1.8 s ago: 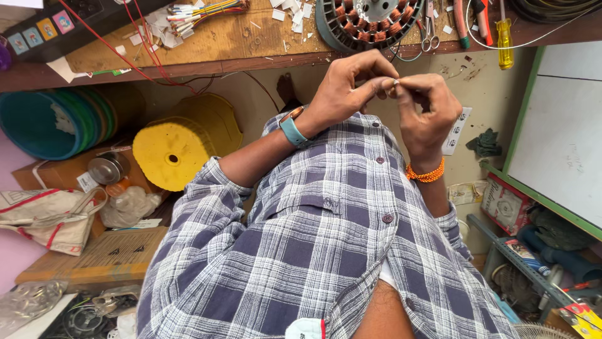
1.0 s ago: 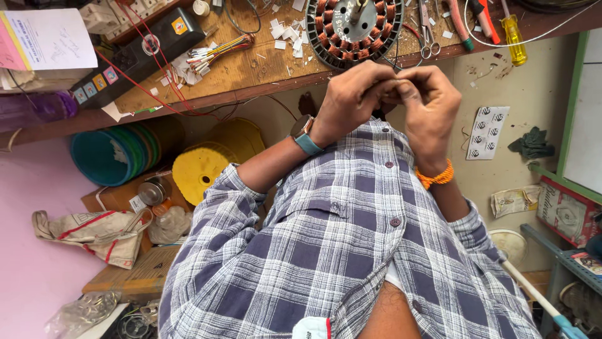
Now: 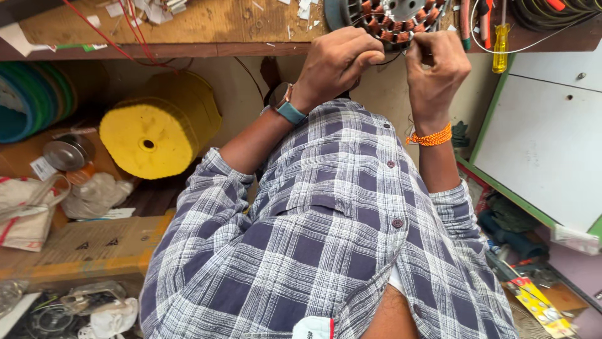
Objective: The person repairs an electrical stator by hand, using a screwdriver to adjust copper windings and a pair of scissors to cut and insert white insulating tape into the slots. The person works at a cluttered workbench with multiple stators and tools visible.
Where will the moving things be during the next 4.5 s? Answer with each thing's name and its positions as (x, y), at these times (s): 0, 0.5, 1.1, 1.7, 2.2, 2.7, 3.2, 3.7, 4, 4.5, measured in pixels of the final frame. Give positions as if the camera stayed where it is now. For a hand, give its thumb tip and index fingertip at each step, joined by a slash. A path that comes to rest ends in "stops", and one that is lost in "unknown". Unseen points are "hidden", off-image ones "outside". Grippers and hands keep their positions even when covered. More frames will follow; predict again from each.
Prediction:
left hand: (382, 57)/(376, 51) (342, 50)/(354, 47) (321, 30)/(350, 38) (392, 46)/(391, 19) (406, 34)/(406, 23) (407, 31)/(404, 30) (393, 51)/(401, 39) (404, 51)/(434, 32) (408, 55)/(426, 32) (398, 52)/(417, 32)
right hand: (412, 41)/(417, 39) (421, 29)/(422, 24) (428, 28)/(423, 26) (426, 42)/(435, 38) (402, 36)/(407, 33) (407, 49)/(412, 49) (432, 70)/(427, 74) (422, 66)/(417, 78) (420, 64)/(415, 75) (415, 61)/(411, 73)

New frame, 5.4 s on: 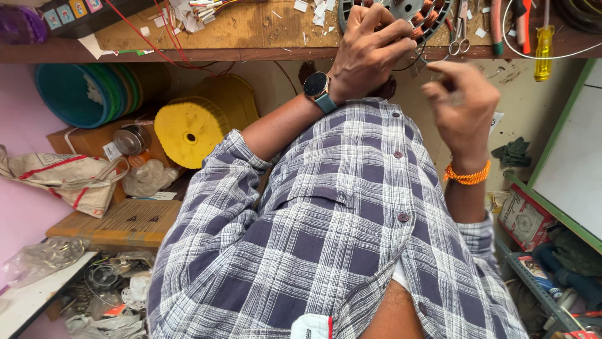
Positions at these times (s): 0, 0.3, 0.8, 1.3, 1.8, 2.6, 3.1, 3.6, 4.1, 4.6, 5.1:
stator with copper windings: (395, 11) (394, 2) outside outside (397, 1) outside outside outside stops
left hand: (406, 48)/(409, 43) (413, 44)/(406, 39) (411, 44)/(406, 40) (411, 48)/(406, 39) (411, 43)/(407, 39) (412, 43)/(404, 38) (367, 10)/outside outside outside (321, 7)/(336, 17) (399, 10)/(399, 16)
right hand: (423, 74)/(433, 58) (415, 85)/(414, 53) (419, 65)/(433, 48) (413, 84)/(407, 54) (426, 68)/(438, 35) (421, 40)/(424, 39) outside/(594, 73) outside outside outside outside

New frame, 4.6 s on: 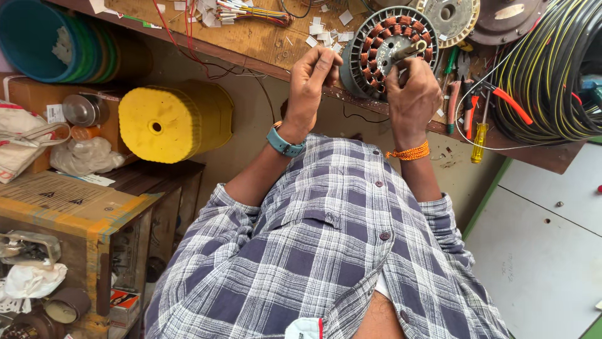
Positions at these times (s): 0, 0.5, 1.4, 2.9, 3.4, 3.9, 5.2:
stator with copper windings: (391, 53) (391, 53) (391, 53) (382, 51) (377, 56) stops
left hand: (330, 54)/(339, 66) (390, 77)/(388, 82) (388, 104)/(400, 88) (395, 87)/(399, 69) (395, 87)/(401, 63) (393, 86)/(393, 73) (395, 83)/(390, 83)
right hand: (396, 67)/(404, 66) (464, 82)/(457, 82) (425, 101)/(422, 101) (412, 97)/(416, 98) (399, 94)/(404, 95) (397, 90)/(403, 90) (388, 124)/(393, 109)

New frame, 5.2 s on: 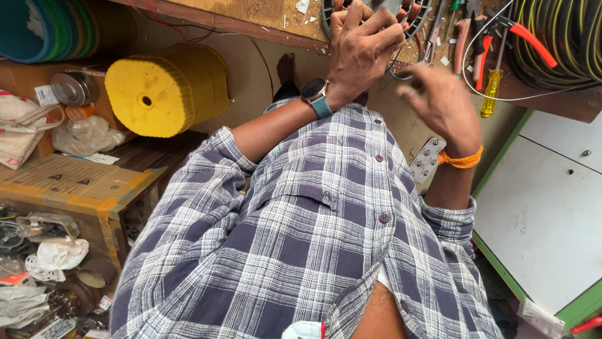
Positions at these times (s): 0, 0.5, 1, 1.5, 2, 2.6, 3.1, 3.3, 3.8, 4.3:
stator with copper windings: (378, 9) (376, 7) (382, 2) (380, 2) (383, 8) (387, 12) (387, 13) (388, 14) (387, 21) (403, 35)
left hand: (404, 38)/(398, 39) (403, 39)/(398, 42) (406, 43)/(404, 42) (410, 50)/(402, 43) (408, 40)/(403, 43) (412, 44)/(406, 43) (413, 44)/(406, 45) (413, 45)/(406, 45) (412, 42)/(406, 43) (407, 41)/(407, 32)
right hand: (396, 91)/(402, 71) (410, 76)/(417, 39) (418, 69)/(430, 46) (402, 91)/(401, 51) (456, 55)/(473, 19) (415, 67)/(414, 45) (438, 58)/(451, 47) (427, 54)/(438, 52) (467, 60)/(453, 44) (476, 68)/(468, 61)

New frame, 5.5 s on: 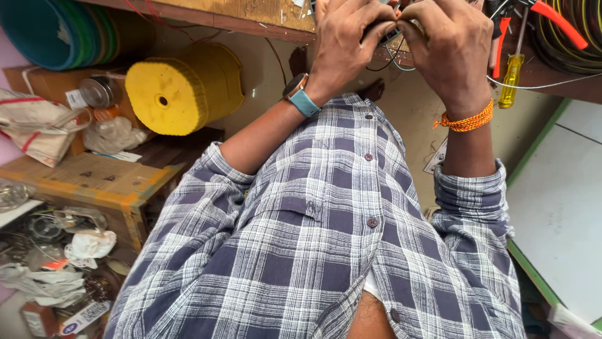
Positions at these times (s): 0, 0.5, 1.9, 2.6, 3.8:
stator with copper windings: (381, 11) (348, 10) stops
left hand: (389, 23)/(389, 17) (371, 32)/(366, 7) (366, 101)/(361, 99) (373, 107)/(368, 105) (367, 108)/(366, 106)
right hand: (414, 27)/(416, 22) (511, 58)/(504, 55) (354, 104)/(381, 96) (376, 115)/(406, 96) (391, 112)/(410, 112)

